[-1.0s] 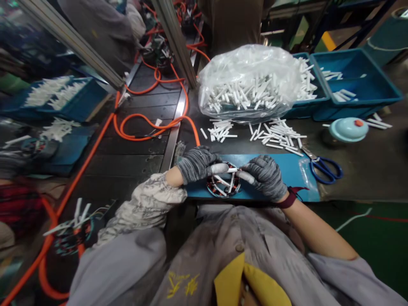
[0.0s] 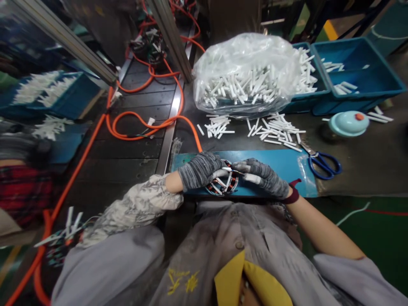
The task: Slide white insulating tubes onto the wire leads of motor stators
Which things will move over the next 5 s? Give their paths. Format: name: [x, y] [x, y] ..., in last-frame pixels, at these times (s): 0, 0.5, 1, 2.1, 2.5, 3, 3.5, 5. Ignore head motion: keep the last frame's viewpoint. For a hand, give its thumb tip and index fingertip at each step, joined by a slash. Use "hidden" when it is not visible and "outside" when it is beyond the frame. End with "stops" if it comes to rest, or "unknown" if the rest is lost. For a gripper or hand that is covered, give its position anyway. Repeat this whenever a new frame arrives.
motor stator with orange cable: [222, 178] [222, 179] [220, 179] [223, 179] [223, 178] [223, 177] [221, 170] [218, 161]
left hand: [227, 170]/[222, 167] [222, 171]/[219, 171] [218, 172]/[221, 173] [228, 176]/[216, 174] [238, 173]/[230, 170] [231, 176]/[221, 171] [232, 147]/[224, 151] unknown
right hand: [244, 178]/[235, 168] [225, 172]/[222, 166] [223, 172]/[221, 173] [235, 172]/[233, 170] [237, 170]/[235, 168] [236, 169]/[233, 167] [231, 180]/[228, 173] [236, 161]/[234, 163]

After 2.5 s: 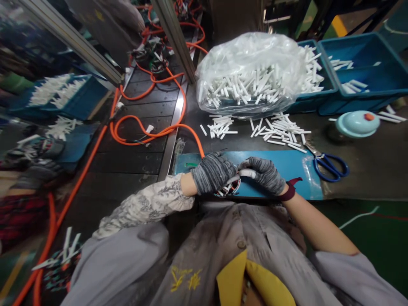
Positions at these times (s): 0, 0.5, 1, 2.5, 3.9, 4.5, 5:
motor stator with orange cable: [225, 178] [225, 178] [223, 170] [220, 162] stops
left hand: [241, 174]/[232, 170] [234, 177]/[224, 171] [234, 147]/[227, 151] unknown
right hand: [240, 171]/[238, 169] [238, 170]/[236, 168] [233, 181]/[231, 174] [238, 162]/[236, 164] [272, 143]/[271, 141] [247, 168]/[244, 165] [236, 167]/[232, 165]

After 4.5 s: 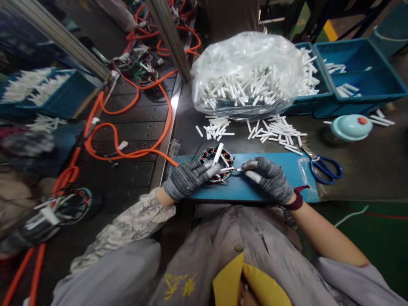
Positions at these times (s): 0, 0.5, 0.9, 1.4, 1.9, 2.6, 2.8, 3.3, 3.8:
white insulating tube: [242, 170] [236, 170] [230, 168] [235, 153] [234, 154] [236, 157] [236, 158] [238, 160] [238, 162]
white insulating tube: hidden hidden hidden hidden [243, 178] [225, 171] [225, 170] [229, 172] [233, 174]
left hand: [204, 173]/[220, 169] [209, 176]/[221, 169] [211, 179]/[222, 167] [223, 174]/[226, 159] [221, 175]/[224, 158] [221, 178]/[229, 158] [224, 173]/[228, 156] [225, 174]/[228, 160] [225, 174]/[226, 162]
right hand: [245, 172]/[242, 169] [234, 171]/[229, 169] [232, 161]/[227, 161] [261, 140]/[261, 135] [240, 179]/[237, 175] [233, 174]/[229, 177] [230, 170]/[235, 184] [235, 178]/[232, 172] [230, 177]/[229, 172]

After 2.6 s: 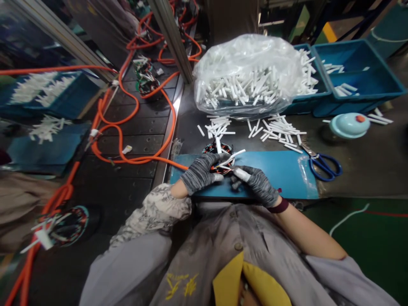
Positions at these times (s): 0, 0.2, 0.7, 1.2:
right hand: [234, 171]/[230, 174] [231, 167]/[236, 181] [236, 175]/[233, 170] [231, 174]/[230, 169]

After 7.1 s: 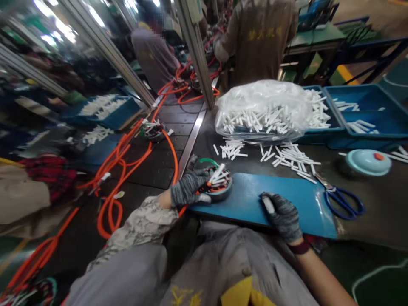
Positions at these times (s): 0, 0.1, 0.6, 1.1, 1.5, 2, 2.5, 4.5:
motor stator with green wire: [217, 183] [228, 192] [234, 193] [235, 197] [235, 197] [236, 197] [238, 196] [224, 190]
left hand: [210, 197]/[214, 183] [217, 205]/[223, 196] [233, 195]/[229, 177] [230, 186]/[230, 178] [229, 199]/[231, 194] [231, 199]/[231, 197] [248, 194]/[243, 189] [216, 208]/[230, 197]
right hand: [264, 199]/[262, 195] [265, 197]/[262, 195] [250, 190]/[239, 183] [242, 191]/[239, 186] [239, 199]/[234, 194] [237, 196]/[237, 196] [250, 191]/[245, 181] [240, 192]/[242, 198]

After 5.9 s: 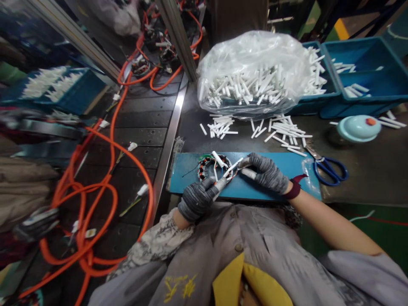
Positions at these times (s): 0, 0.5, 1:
left hand: [216, 188]/[224, 179] [219, 188]/[223, 183] [220, 192]/[222, 171]
right hand: [242, 170]/[239, 167] [234, 188]/[227, 185] [250, 180]/[237, 173]

